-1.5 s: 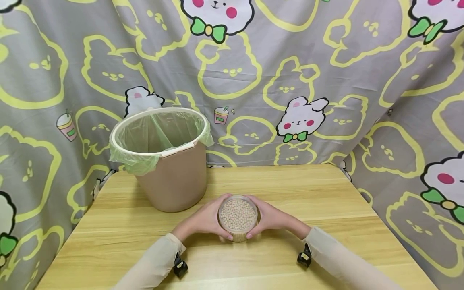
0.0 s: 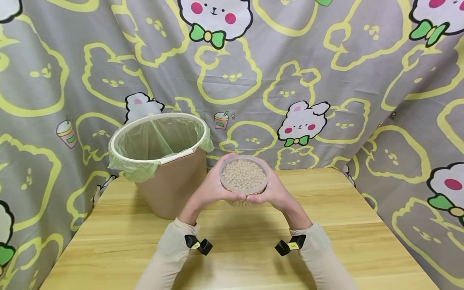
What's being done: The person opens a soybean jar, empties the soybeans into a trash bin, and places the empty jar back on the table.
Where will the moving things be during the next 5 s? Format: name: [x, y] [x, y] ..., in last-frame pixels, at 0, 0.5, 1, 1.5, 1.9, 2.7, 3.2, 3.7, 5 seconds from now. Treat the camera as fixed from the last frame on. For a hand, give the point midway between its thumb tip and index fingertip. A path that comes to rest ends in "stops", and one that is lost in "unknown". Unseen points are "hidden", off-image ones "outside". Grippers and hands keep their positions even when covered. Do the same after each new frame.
clear round plastic jar: [244, 181] [245, 176] [245, 176] [248, 173] [248, 175] [260, 168] [270, 162] stops
translucent round lid: [244, 175] [246, 170] [244, 171] [248, 167] [248, 169] [237, 160] [227, 163] [233, 182] [233, 197]
soybeans: [244, 176] [246, 172] [244, 172] [248, 169] [248, 171] [261, 165] [270, 158] stops
left hand: [241, 175] [243, 170] [241, 169] [244, 166] [244, 168] [234, 160] [222, 163] [229, 180] [230, 192]
right hand: [247, 178] [250, 174] [248, 174] [252, 172] [252, 173] [261, 166] [274, 160] stops

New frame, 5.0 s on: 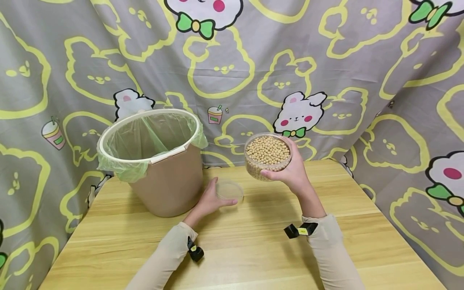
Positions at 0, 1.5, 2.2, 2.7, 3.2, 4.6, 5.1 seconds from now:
clear round plastic jar: [267, 156] [264, 158] [268, 156] [266, 157] [263, 154] [220, 111] [212, 112]
soybeans: [267, 152] [264, 154] [268, 152] [266, 154] [263, 150] [219, 108] [211, 110]
left hand: [226, 189] [227, 174] [193, 144] [186, 143] stops
right hand: [272, 154] [269, 156] [272, 155] [271, 156] [267, 152] [222, 104] [214, 104]

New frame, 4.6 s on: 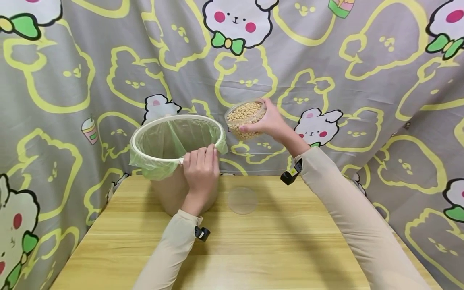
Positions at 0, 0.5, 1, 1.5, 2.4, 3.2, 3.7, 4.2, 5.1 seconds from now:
clear round plastic jar: [246, 119] [238, 119] [233, 118] [230, 116] [230, 115] stops
soybeans: [245, 117] [237, 118] [231, 117] [228, 116] [225, 117] [224, 117] [223, 118] [222, 119] [219, 121]
right hand: [248, 113] [240, 113] [235, 110] [232, 110] [230, 109] [228, 110] [227, 109] stops

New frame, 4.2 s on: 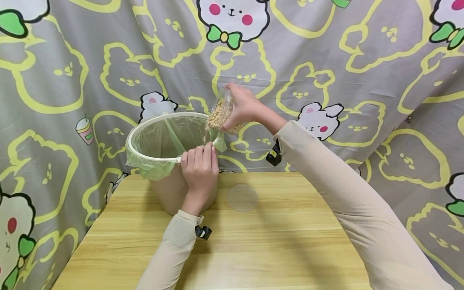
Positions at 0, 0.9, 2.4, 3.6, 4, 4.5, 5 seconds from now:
clear round plastic jar: [225, 111] [224, 111] [219, 111] [212, 114] [209, 115] [208, 118] [206, 122]
soybeans: [219, 116] [216, 119] [211, 125] [209, 128] [208, 131] [208, 136] hidden
right hand: [222, 107] [221, 108] [214, 111] [209, 115] [207, 116] [205, 115] [197, 115]

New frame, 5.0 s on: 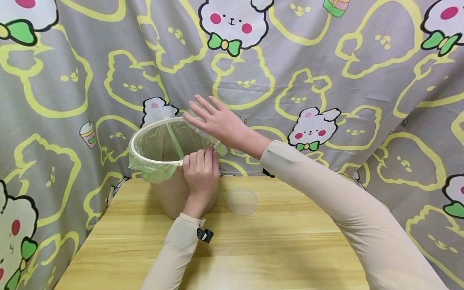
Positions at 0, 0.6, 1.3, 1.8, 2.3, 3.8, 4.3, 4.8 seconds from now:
clear round plastic jar: [207, 126] [207, 125] [210, 117] [212, 118] [227, 112] [272, 180] [272, 189] [274, 191]
right hand: [199, 118] [201, 119] [205, 106] [209, 110] [228, 115] [275, 177] [276, 184] [278, 187]

